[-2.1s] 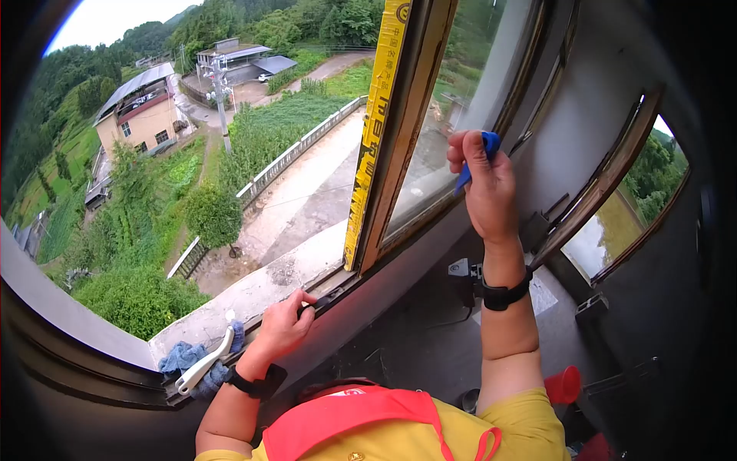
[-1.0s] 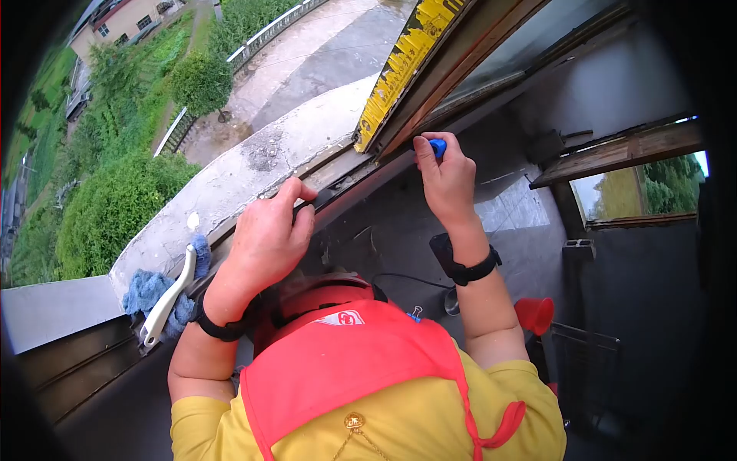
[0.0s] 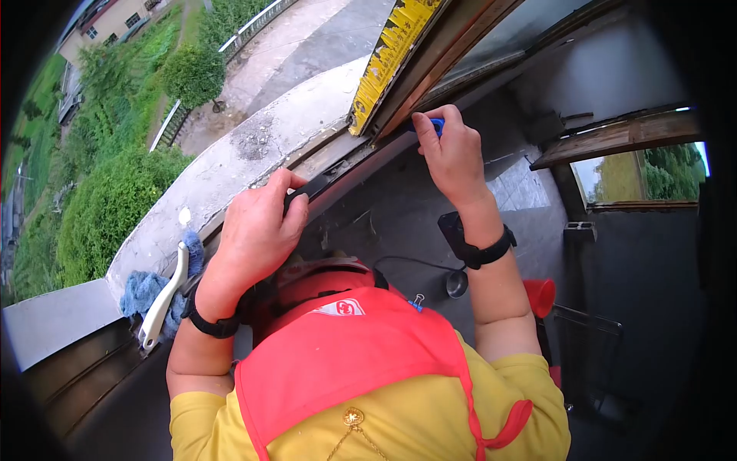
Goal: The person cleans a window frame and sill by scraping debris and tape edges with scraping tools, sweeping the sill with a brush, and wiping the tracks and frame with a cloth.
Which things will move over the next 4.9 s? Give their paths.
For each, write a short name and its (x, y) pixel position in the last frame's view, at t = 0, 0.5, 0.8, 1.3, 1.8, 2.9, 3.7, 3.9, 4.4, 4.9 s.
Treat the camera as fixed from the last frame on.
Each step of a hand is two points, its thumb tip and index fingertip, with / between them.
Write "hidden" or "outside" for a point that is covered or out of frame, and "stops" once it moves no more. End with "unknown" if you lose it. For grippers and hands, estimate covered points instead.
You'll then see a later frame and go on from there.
blue plastic scraper: (434, 126) (383, 159) (387, 163) (450, 163) (445, 147) (456, 103) (385, 158) (372, 159) (385, 178) (446, 178)
black flat scraper: (306, 190) (314, 184) (326, 175) (252, 101) (366, 56) (287, 85) (232, 135) (262, 118) (280, 103) (388, 53)
brown-framed sliding window sash: (495, 38) (495, 38) (495, 38) (495, 38) (495, 43) (464, 41) (413, 56) (410, 48) (416, 45) (501, 24)
left hand: (299, 197)/(298, 179) (303, 189)/(299, 180) (311, 182)/(310, 169) (234, 130)/(228, 118) (405, 100)/(378, 89) (344, 110)/(336, 81) (310, 164)/(283, 123) (351, 139)/(327, 112) (359, 122)/(343, 101) (409, 93)/(378, 82)
right hand: (414, 118)/(426, 120) (368, 156)/(384, 152) (371, 156)/(386, 150) (442, 159)/(444, 144) (439, 142)/(438, 135) (450, 122)/(453, 85) (374, 153)/(377, 153) (357, 162)/(360, 159) (376, 174)/(382, 169) (447, 175)/(446, 173)

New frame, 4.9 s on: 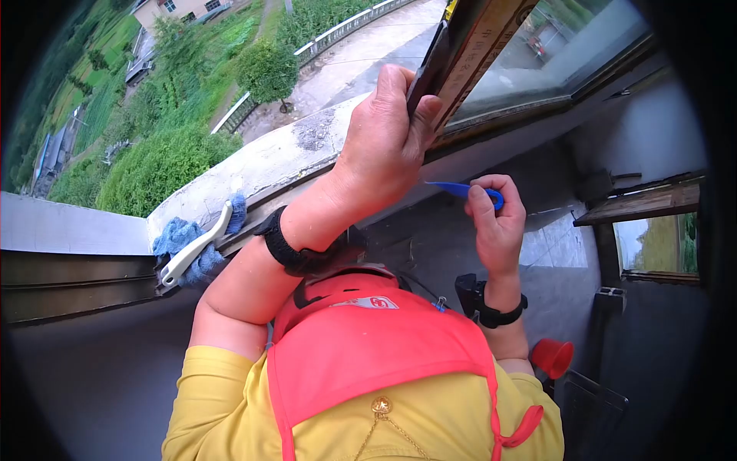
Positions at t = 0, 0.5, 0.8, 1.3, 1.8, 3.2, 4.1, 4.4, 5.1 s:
blue plastic scraper: (472, 192) (486, 204) (470, 163) (404, 170) (409, 165) (398, 158) (418, 159) (386, 176) (384, 187)
black flat scraper: (427, 71) (498, 79) (427, 72) (263, 209) (254, 225) (268, 163) (336, 190) (343, 184) (344, 183)
brown-framed sliding window sash: (536, 58) (549, 75) (542, 60) stops
left hand: (441, 106)/(417, 95) (446, 99)/(447, 90) (425, 98)/(404, 95) (251, 230)/(254, 219) (240, 217)/(240, 220) (253, 175)/(261, 164) (318, 184)/(330, 180) (324, 181)/(336, 178) (324, 179)/(336, 177)
right hand: (472, 189)/(473, 189) (491, 198)/(490, 197) (460, 155)/(469, 153) (393, 170)/(404, 160) (396, 158)/(410, 157) (388, 159)/(400, 152) (402, 157)/(418, 150) (374, 178)/(390, 165) (376, 187)/(391, 171)

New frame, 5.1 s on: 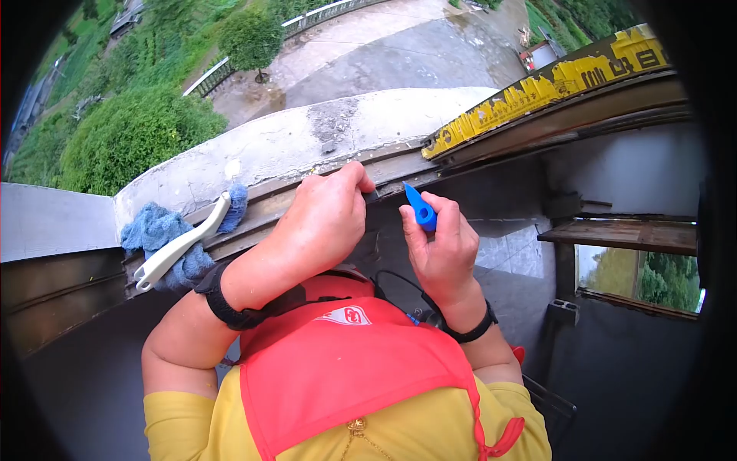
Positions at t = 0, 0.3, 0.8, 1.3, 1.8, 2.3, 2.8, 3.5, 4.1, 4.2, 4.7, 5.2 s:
blue plastic scraper: (419, 207) (412, 200) (490, 200) (522, 278) (544, 354) (554, 301) (486, 247) (437, 257) (448, 264) (452, 263) (458, 267) (464, 271)
black flat scraper: (375, 194) (375, 194) (359, 138) (308, 97) (295, 125) (350, 161) (483, 231) (431, 244) (441, 249) (446, 248) (453, 250) (458, 254)
white brush with blue bristles: (190, 239) (190, 239) (190, 239) (190, 239) (190, 239) (190, 239) (190, 239) (177, 204) (303, 148) (296, 124) (260, 74) (329, 105)
left hand: (355, 186)/(364, 184) (356, 186)/(364, 183) (340, 146)/(343, 137) (286, 129)/(292, 93) (285, 166)/(271, 120) (351, 211)/(348, 183) (373, 279)/(370, 264) (162, 237)/(147, 220) (271, 159)/(287, 141) (265, 134)/(279, 119) (255, 79)/(254, 62) (308, 117)/(317, 100)
right hand: (409, 204)/(431, 192) (399, 201)/(421, 187) (494, 204)/(495, 196) (495, 283)/(501, 252) (522, 403)/(526, 384) (537, 302)/(551, 279) (470, 232)/(464, 234) (413, 253)/(408, 246) (426, 260)/(422, 253) (429, 258)/(426, 252) (438, 261)/(433, 256) (443, 266)/(438, 262)

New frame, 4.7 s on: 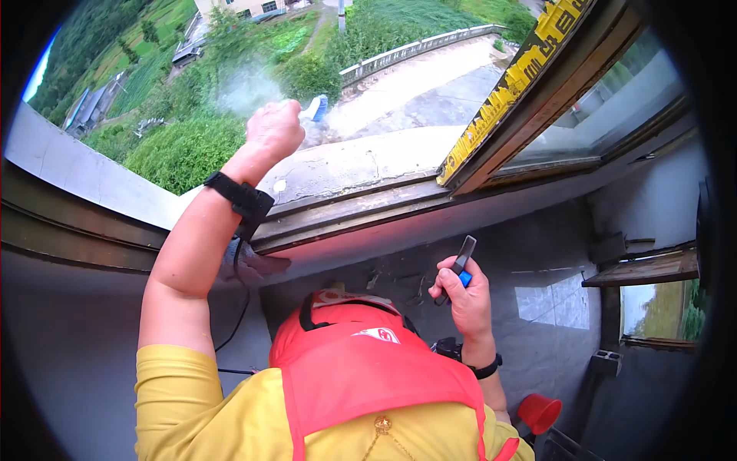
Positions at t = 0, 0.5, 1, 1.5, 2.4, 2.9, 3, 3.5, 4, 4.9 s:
blue plastic scraper: (464, 279) (470, 284) (450, 291) (393, 311) hidden hidden hidden hidden hidden hidden
black flat scraper: (459, 263) (465, 267) (440, 276) (375, 310) hidden hidden hidden hidden hidden hidden
white brush with blue bristles: (304, 114) (353, 139) (318, 122) (314, 180) (236, 214) (356, 289) (369, 275) (472, 234) (445, 294) (593, 178)
left hand: (299, 117)/(299, 105) (334, 145)/(342, 134) (300, 133)/(300, 123) (306, 195)/(303, 176) (224, 238)/(225, 211) (340, 304)/(343, 293) (352, 289)/(358, 283) (375, 286)/(377, 284) (475, 183)/(460, 127) (471, 167)/(470, 119)
right hand: (444, 272)/(441, 268) (449, 278)/(446, 275) (430, 292)/(426, 283) (381, 324)/(371, 307) (371, 317)/(364, 300) (426, 287)/(419, 277) (414, 291)/(407, 273) (460, 238)/(469, 232) (429, 308)/(427, 286) (589, 180)/(588, 172)

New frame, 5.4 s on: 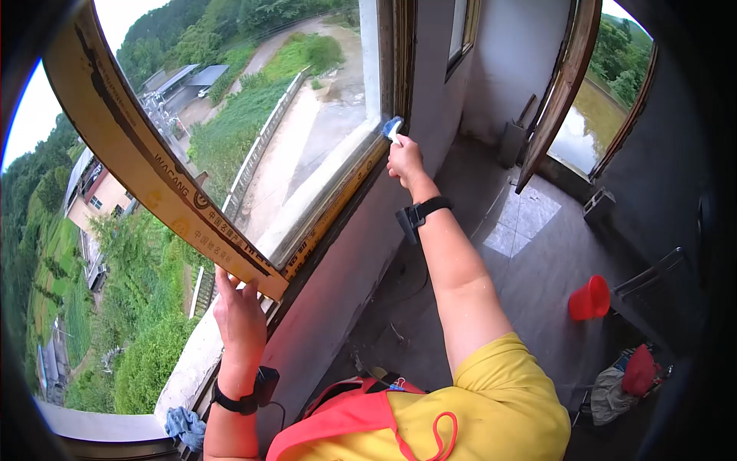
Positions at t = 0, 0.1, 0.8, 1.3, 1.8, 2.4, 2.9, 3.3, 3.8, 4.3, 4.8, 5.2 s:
white brush with blue bristles: (396, 139) (372, 163) (302, 285) (324, 259) (319, 271) (320, 303) (329, 375) (323, 405) (293, 429) hidden hidden hidden
blue cleaning cloth: (187, 428) (187, 428) (187, 428) (187, 428) (187, 428) (187, 428) (187, 428) (187, 428) (186, 430) (148, 406) (284, 306) (253, 343)
left hand: (250, 286)/(225, 259) (249, 286)/(225, 259) (246, 279)/(231, 264) (233, 309)/(229, 287) (243, 362)/(244, 351) (230, 388)/(234, 386) (308, 416)/(299, 403) (303, 407)/(303, 405) (174, 424)/(169, 428) (110, 417)/(109, 398) (275, 328)/(267, 314) (265, 366)/(238, 355)
right hand: (393, 144)/(394, 136) (368, 179)/(373, 157) (322, 310)/(314, 282) (346, 275)/(336, 251) (355, 266)/(353, 243) (339, 324)/(327, 301) (325, 393)/(320, 389) (333, 418)/(311, 413) (291, 397)/(283, 392) (252, 402)/(237, 388) (319, 304)/(315, 295) (271, 362)/(269, 357)

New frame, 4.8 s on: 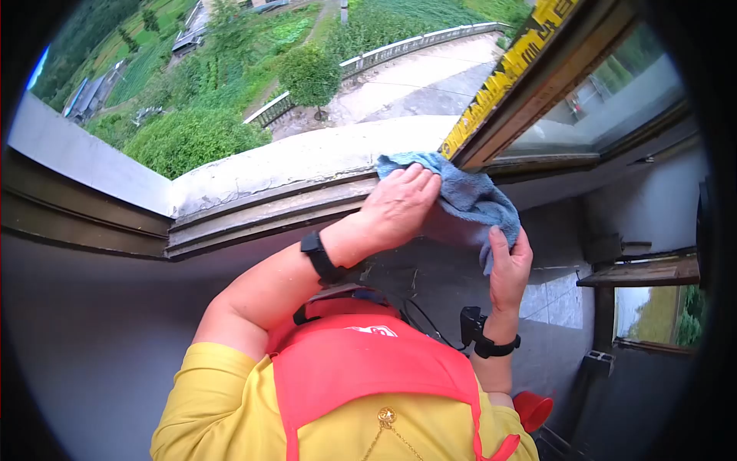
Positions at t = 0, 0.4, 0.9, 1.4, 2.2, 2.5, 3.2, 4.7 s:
blue cleaning cloth: (456, 196) (401, 200) (356, 208) (423, 196) (236, 284) (231, 226) (211, 207) (373, 254)
left hand: (425, 205)/(433, 187) (384, 231)/(365, 196) (306, 221)/(294, 206) (412, 208)/(413, 199) (180, 296)/(178, 275) (174, 226)/(166, 224) (185, 214)/(185, 228) (343, 270)/(331, 256)
right hand: (497, 228)/(494, 216) (421, 238)/(417, 230) (432, 217)/(436, 202) (460, 217)/(464, 209) (284, 279)/(272, 269) (278, 188)/(275, 176) (208, 251)/(215, 236) (397, 236)/(391, 230)

